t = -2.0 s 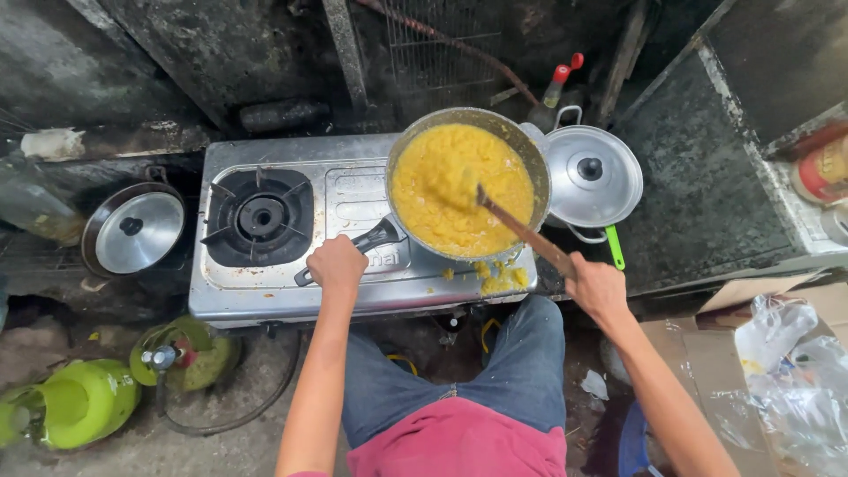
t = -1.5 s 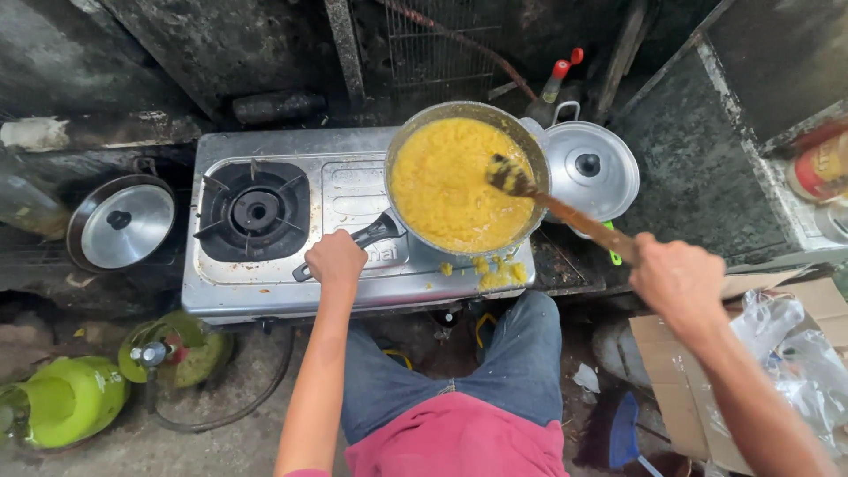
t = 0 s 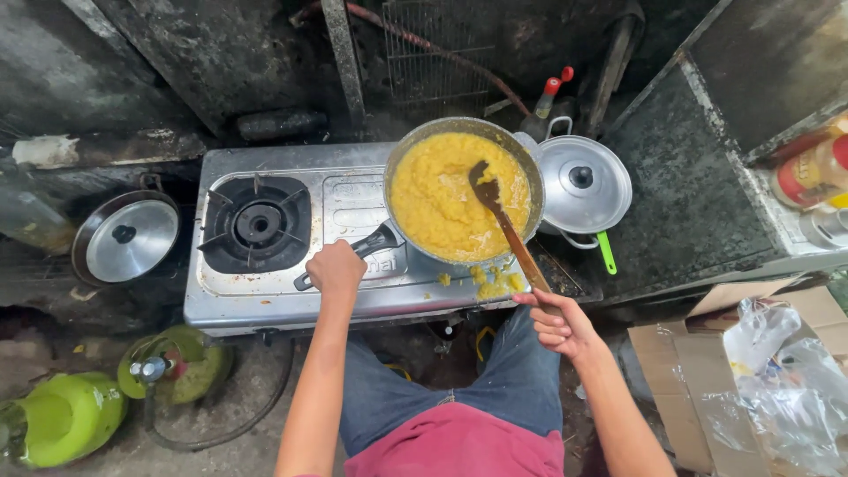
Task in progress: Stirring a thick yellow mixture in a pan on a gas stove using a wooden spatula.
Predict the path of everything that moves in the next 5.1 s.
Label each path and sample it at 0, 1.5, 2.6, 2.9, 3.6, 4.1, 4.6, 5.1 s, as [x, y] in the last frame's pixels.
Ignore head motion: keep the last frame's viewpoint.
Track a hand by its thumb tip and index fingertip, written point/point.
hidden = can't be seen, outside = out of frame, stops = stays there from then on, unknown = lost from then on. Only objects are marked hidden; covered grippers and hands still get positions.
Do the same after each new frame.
wooden spatula: [513, 238] [524, 217] [524, 255] [565, 200] [484, 255] [465, 238] [531, 234] [532, 224]
right hand: [536, 292]/[515, 296] [602, 259]/[592, 238] [576, 324]/[582, 311] [637, 254]/[637, 243] [517, 296]/[518, 288] [472, 314]/[470, 312] [573, 300]/[577, 296] [563, 266]/[575, 257]

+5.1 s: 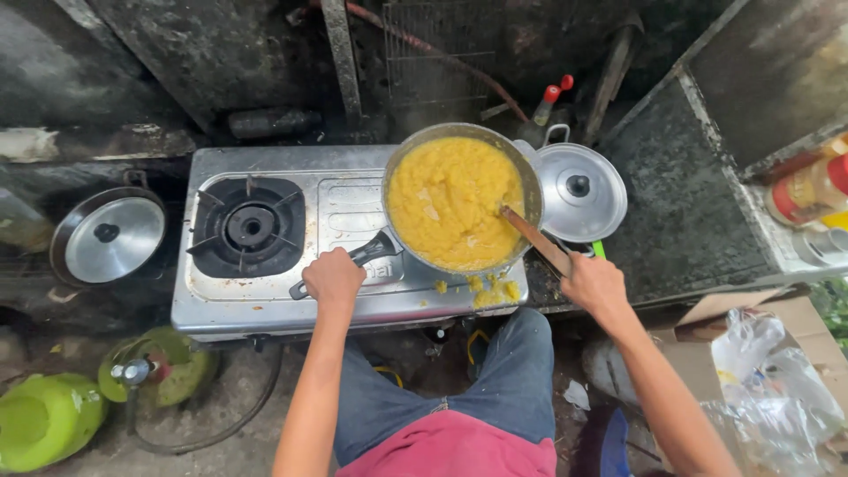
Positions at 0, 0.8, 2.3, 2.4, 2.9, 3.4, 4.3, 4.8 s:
wooden spatula: [530, 233] [573, 247] [528, 246] [558, 235] [517, 217] [572, 224] [489, 250] [576, 250]
right hand: [560, 277]/[572, 268] [632, 300]/[645, 286] [595, 304]/[586, 282] [622, 295]/[616, 271] [566, 256]/[558, 241] [642, 278]/[642, 268] [541, 310]/[535, 286] [645, 307]/[644, 291]

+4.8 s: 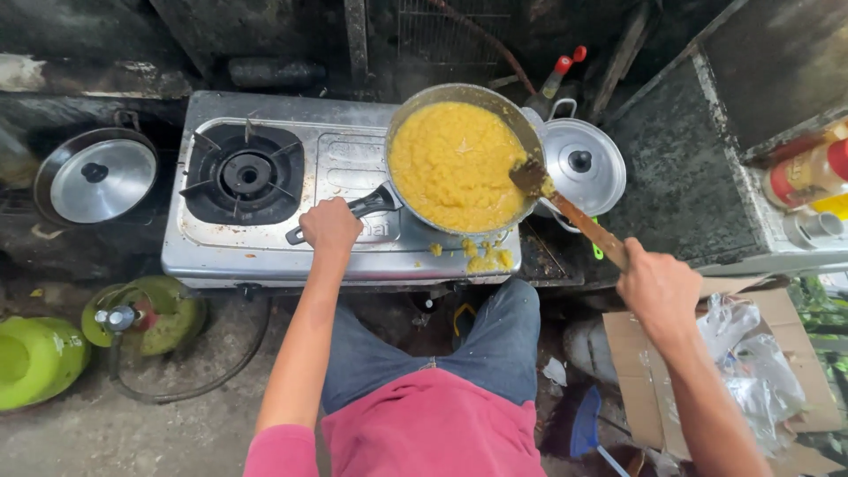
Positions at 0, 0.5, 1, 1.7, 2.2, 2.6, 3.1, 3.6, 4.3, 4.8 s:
wooden spatula: [572, 215] [503, 232] [470, 206] [534, 235] [476, 226] [482, 217] [515, 234] [458, 214] [495, 240] [472, 220]
right hand: [635, 273]/[635, 257] [536, 281]/[539, 257] [474, 275]/[475, 270] [578, 303]/[589, 280] [494, 282]/[505, 268] [483, 299]/[480, 291] [563, 304]/[575, 288] [463, 273]/[477, 262] [525, 311]/[540, 288] [485, 267]/[496, 255]

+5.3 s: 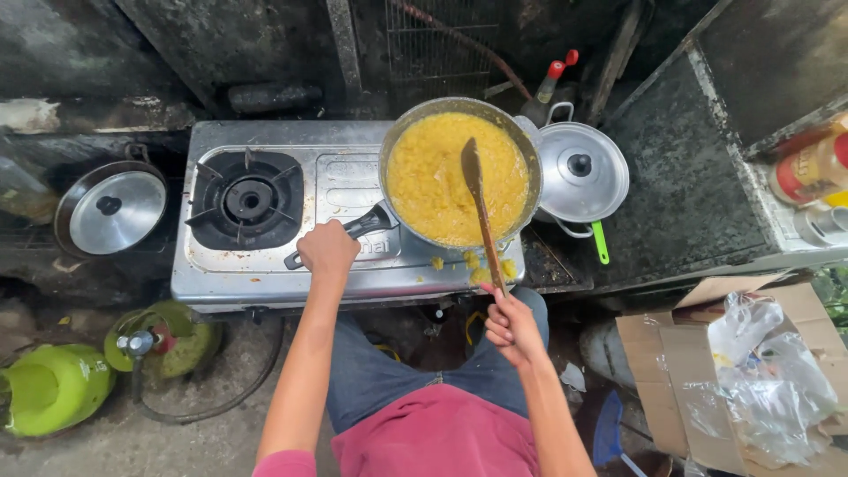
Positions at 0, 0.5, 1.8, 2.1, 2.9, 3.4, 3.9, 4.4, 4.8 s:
wooden spatula: [484, 220] [568, 224] [513, 218] [506, 235] [500, 224] [557, 206] [502, 222] [572, 231] [504, 242]
right hand: [494, 289]/[481, 285] [610, 278]/[629, 283] [544, 281]/[548, 253] [554, 301]/[554, 275] [527, 283]/[532, 259] [602, 265]/[602, 240] [549, 275]/[547, 252] [638, 287]/[635, 270] [555, 283]/[546, 260]

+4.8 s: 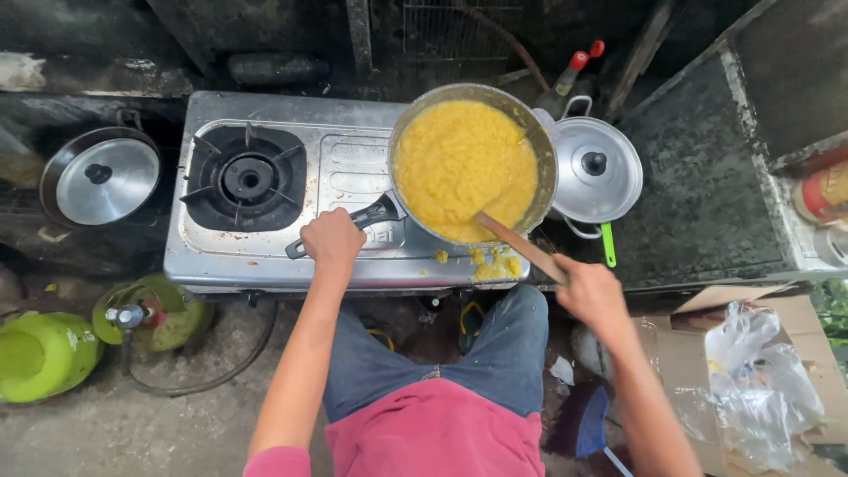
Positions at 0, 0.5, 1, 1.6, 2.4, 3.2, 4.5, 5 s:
wooden spatula: [513, 240] [474, 226] [478, 212] [494, 221] [464, 229] [479, 217] [503, 216] [506, 221]
right hand: [563, 286]/[555, 262] [482, 274]/[495, 258] [495, 272]/[484, 275] [514, 305]/[507, 293] [474, 276]/[482, 254] [492, 288]/[479, 286] [512, 278]/[523, 255] [514, 277]/[532, 264]

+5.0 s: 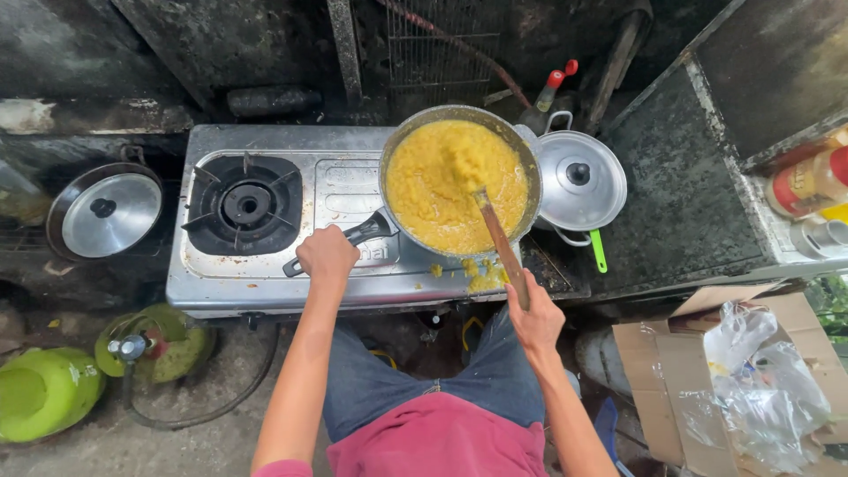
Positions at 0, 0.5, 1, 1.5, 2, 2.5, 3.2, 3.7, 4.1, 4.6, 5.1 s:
wooden spatula: [496, 232] [565, 231] [523, 217] [524, 201] [549, 231] [537, 198] [558, 226] [531, 245] [493, 240] [485, 217] [544, 263]
right hand: [507, 285]/[523, 271] [596, 287]/[612, 270] [531, 254]/[554, 232] [547, 248]/[554, 224] [602, 293]/[599, 257] [572, 241]/[570, 212] [621, 285]/[618, 245] [578, 283]/[570, 253] [513, 282]/[518, 256] [500, 284]/[508, 271] [591, 310]/[597, 276]

